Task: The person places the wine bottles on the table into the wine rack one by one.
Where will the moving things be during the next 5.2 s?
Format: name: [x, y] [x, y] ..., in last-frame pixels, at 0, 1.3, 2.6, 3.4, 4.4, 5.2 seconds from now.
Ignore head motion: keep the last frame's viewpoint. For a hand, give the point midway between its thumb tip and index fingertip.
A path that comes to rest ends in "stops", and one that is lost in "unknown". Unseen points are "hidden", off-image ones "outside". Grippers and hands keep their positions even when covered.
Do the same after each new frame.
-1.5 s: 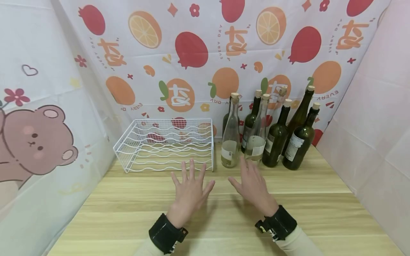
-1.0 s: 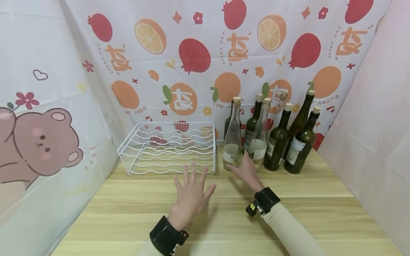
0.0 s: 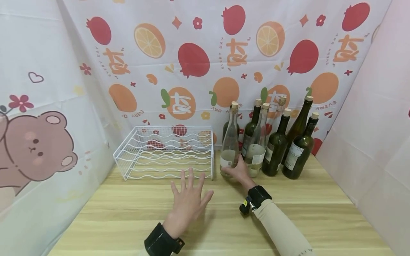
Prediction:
clear glass wine bottle with cork and white label: [231, 146] [213, 161] [217, 184] [217, 190] [217, 191] [214, 188]
left hand: [197, 183] [199, 191] [199, 186] [191, 199] [189, 202] [184, 200]
right hand: [218, 162] [224, 172] [228, 182] [227, 187] [229, 189] [231, 184]

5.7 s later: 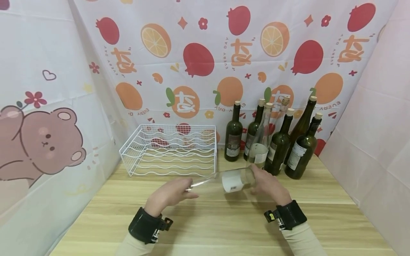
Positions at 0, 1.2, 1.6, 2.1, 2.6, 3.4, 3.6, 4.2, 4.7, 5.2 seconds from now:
clear glass wine bottle with cork and white label: [213, 183] [186, 186] [179, 181] [175, 174] [174, 171] [174, 169] [175, 169] [172, 166] [165, 165] [162, 163]
left hand: [183, 195] [155, 202] [148, 198] [148, 192] [148, 188] [149, 184] [150, 185] [148, 183] [143, 183] [140, 182]
right hand: [239, 180] [240, 192] stops

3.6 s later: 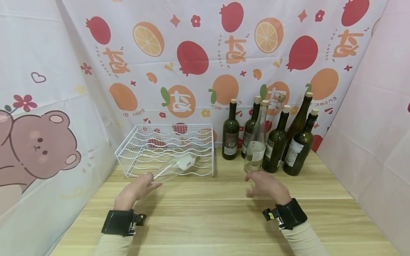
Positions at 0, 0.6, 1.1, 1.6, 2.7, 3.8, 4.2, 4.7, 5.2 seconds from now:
clear glass wine bottle with cork and white label: [172, 169] [169, 167] [162, 166] [158, 164] [145, 162] [141, 160] stops
left hand: [146, 186] [145, 185] [140, 184] [136, 183] [126, 181] [126, 180] [124, 181] [117, 182] [116, 184]

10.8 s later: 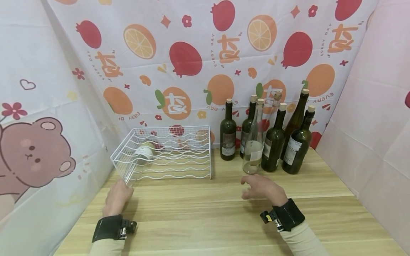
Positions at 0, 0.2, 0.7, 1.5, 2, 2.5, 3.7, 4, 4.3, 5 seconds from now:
clear glass wine bottle with cork and white label: [254, 140] [254, 140] [254, 140] [254, 140] [255, 139] [255, 139] [251, 141] [244, 142] [229, 150] [219, 173]
left hand: [115, 191] [114, 189] [114, 189] [121, 179] [152, 176] [172, 189] [169, 190] [169, 189] [171, 189] [176, 193]
right hand: [232, 192] [232, 192] [236, 187] [248, 170] [247, 164] [245, 161] [240, 157] [238, 161] [235, 166] [234, 178]

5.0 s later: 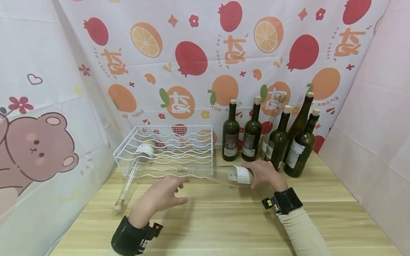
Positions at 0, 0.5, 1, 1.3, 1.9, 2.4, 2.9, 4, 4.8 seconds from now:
clear glass wine bottle with cork and white label: [221, 174] [213, 186] [209, 191] [208, 193] [201, 191] [187, 183] [178, 182] [170, 175] [167, 171]
left hand: [178, 192] [179, 192] [184, 200] [182, 206] [171, 202] [157, 196] [145, 196] [143, 191] [146, 188]
right hand: [235, 179] [231, 187] [226, 192] [226, 194] [223, 192] [226, 185] [229, 188] stops

